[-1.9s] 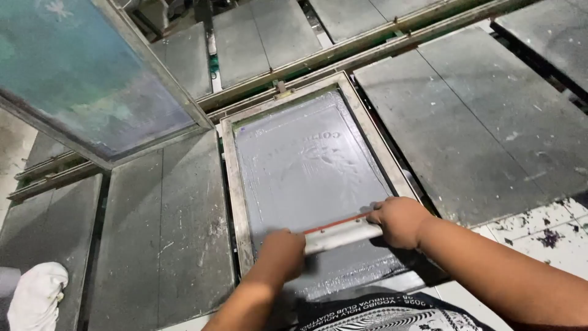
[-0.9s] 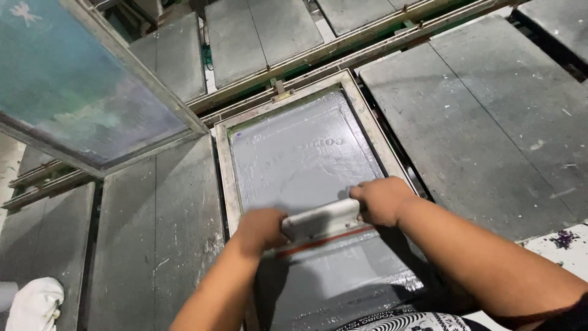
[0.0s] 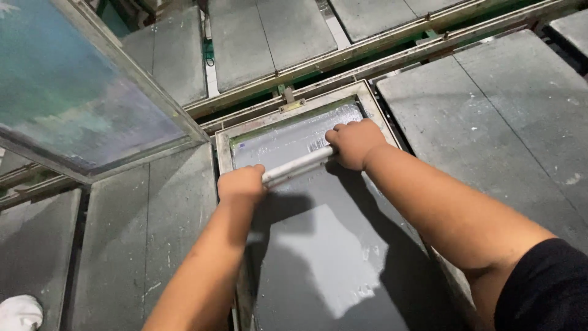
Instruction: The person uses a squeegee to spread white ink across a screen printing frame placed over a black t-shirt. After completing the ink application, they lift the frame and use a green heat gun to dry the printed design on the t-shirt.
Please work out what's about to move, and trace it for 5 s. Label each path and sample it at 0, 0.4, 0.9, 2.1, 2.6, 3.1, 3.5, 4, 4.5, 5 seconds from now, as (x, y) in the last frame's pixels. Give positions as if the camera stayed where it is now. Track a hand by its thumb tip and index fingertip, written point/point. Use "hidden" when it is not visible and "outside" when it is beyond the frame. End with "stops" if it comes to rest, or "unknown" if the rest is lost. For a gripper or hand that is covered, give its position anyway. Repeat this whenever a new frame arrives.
metal squeegee with orange blade: (298, 166) (290, 150) (305, 194) outside outside (334, 298) (313, 234) (296, 182) (285, 148) (290, 162)
left hand: (255, 180)/(258, 180) (257, 159)/(257, 161) (267, 208)/(266, 210) outside outside (296, 318)/(295, 293) (276, 252)/(273, 241) (267, 198)/(262, 189) (251, 162)/(246, 158) (258, 173)/(259, 173)
right hand: (335, 157)/(334, 145) (311, 134)/(318, 134) (345, 188)/(332, 179) (411, 330)/(400, 327) outside/(389, 307) (383, 303)/(375, 263) (358, 234)/(353, 207) (336, 173)/(338, 161) (322, 138)/(322, 128) (321, 154)/(324, 157)

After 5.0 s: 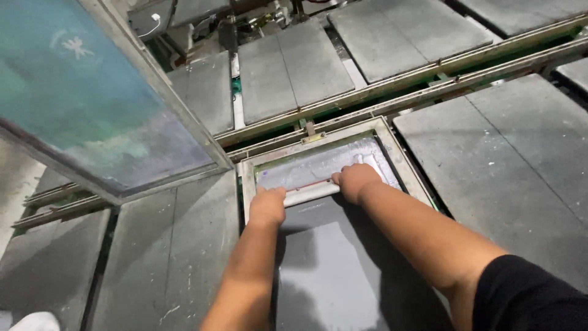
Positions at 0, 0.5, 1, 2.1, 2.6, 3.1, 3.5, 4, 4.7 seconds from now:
metal squeegee with orange blade: (311, 192) (331, 243) (359, 330) outside outside outside outside outside (349, 271)
left hand: (279, 202)/(280, 202) (294, 255)/(297, 253) outside outside outside outside outside outside (307, 287)/(304, 279)
right hand: (342, 186)/(344, 189) (377, 246)/(371, 242) (427, 330)/(408, 325) outside outside outside outside outside (389, 278)/(391, 264)

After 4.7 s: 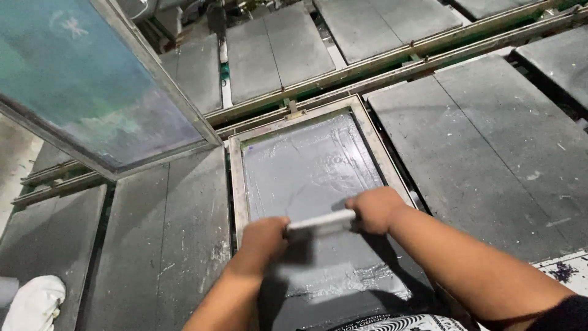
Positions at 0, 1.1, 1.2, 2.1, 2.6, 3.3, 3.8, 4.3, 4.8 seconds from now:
metal squeegee with orange blade: (321, 225) (293, 146) (291, 148) (309, 227) (327, 283) (332, 300) stops
left hand: (286, 241)/(283, 235) (259, 153)/(261, 156) (261, 155)/(262, 158) (267, 239)/(272, 236) (281, 304)/(285, 291) (286, 322)/(290, 309) (289, 317)/(289, 306) (287, 318)/(288, 306) (287, 322)/(285, 307)
right hand: (353, 228)/(356, 218) (324, 137)/(320, 139) (323, 139)/(319, 142) (355, 222)/(345, 218) (375, 278)/(366, 272) (382, 294)/(375, 285) (385, 295)/(379, 287) (389, 302)/(384, 294) (388, 309)/(386, 299)

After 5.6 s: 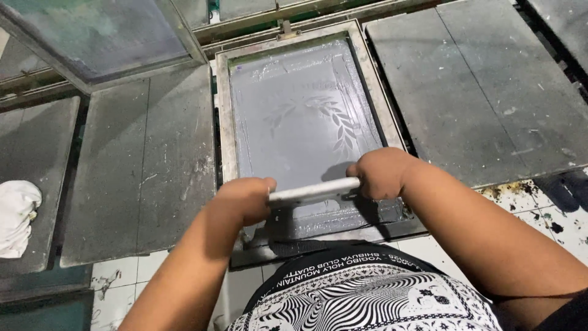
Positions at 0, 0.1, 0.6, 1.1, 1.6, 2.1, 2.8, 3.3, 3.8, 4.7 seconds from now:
metal squeegee with orange blade: (314, 193) (314, 188) (317, 195) (314, 181) (306, 106) (290, 48) (289, 66) (299, 114) (313, 170) (324, 213)
left hand: (265, 208)/(269, 202) (262, 199)/(266, 196) (280, 215)/(291, 201) (274, 196)/(276, 187) (259, 118)/(263, 113) (253, 53)/(255, 57) (254, 70)/(258, 78) (260, 122)/(262, 126) (271, 180)/(272, 179) (280, 224)/(283, 217)
right hand: (360, 194)/(355, 186) (365, 186)/(354, 178) (362, 190)/(355, 185) (361, 183)/(351, 176) (352, 102)/(345, 101) (327, 44)/(322, 51) (323, 63)/(319, 65) (338, 114)/(335, 112) (356, 170)/(347, 171) (370, 200)/(378, 207)

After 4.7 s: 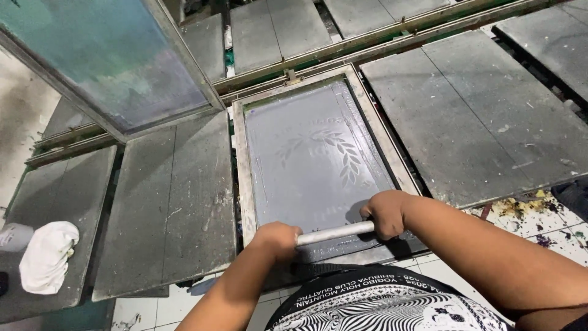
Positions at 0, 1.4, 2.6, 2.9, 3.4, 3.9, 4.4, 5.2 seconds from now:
metal squeegee with orange blade: (334, 234) (338, 220) (338, 229) (340, 234) (336, 226) (329, 217) (318, 190) (315, 183)
left hand: (293, 246)/(297, 240) (297, 239)/(297, 231) (298, 251)/(300, 242) (300, 259)/(304, 247) (301, 245)/(302, 233) (299, 228)/(298, 214) (285, 200)/(283, 190) (284, 200)/(282, 197)
right hand: (378, 220)/(387, 225) (383, 216)/(375, 215) (384, 223)/(377, 221) (387, 227)/(380, 225) (371, 224)/(372, 211) (368, 210)/(368, 193) (351, 182)/(353, 165) (345, 182)/(347, 174)

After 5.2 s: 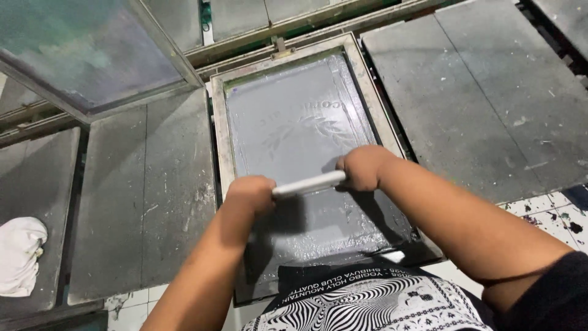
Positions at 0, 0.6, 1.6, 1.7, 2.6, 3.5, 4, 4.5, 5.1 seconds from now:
metal squeegee with orange blade: (309, 185) (323, 228) (312, 144) (310, 124) (300, 102) (331, 190) (345, 230) (350, 249) (345, 242)
left hand: (273, 202)/(271, 198) (282, 251)/(280, 246) (263, 157)/(265, 156) (260, 135)/(265, 134) (268, 108)/(271, 109) (286, 205)/(290, 195) (296, 248)/(303, 237) (307, 266)/(312, 249) (301, 262)/(313, 244)
right hand: (342, 187)/(345, 176) (366, 229)/(362, 218) (359, 138)/(354, 135) (356, 119)/(350, 116) (333, 92)/(330, 98) (379, 189)/(374, 187) (403, 232)/(389, 227) (406, 255)/(400, 243) (398, 248)/(396, 234)

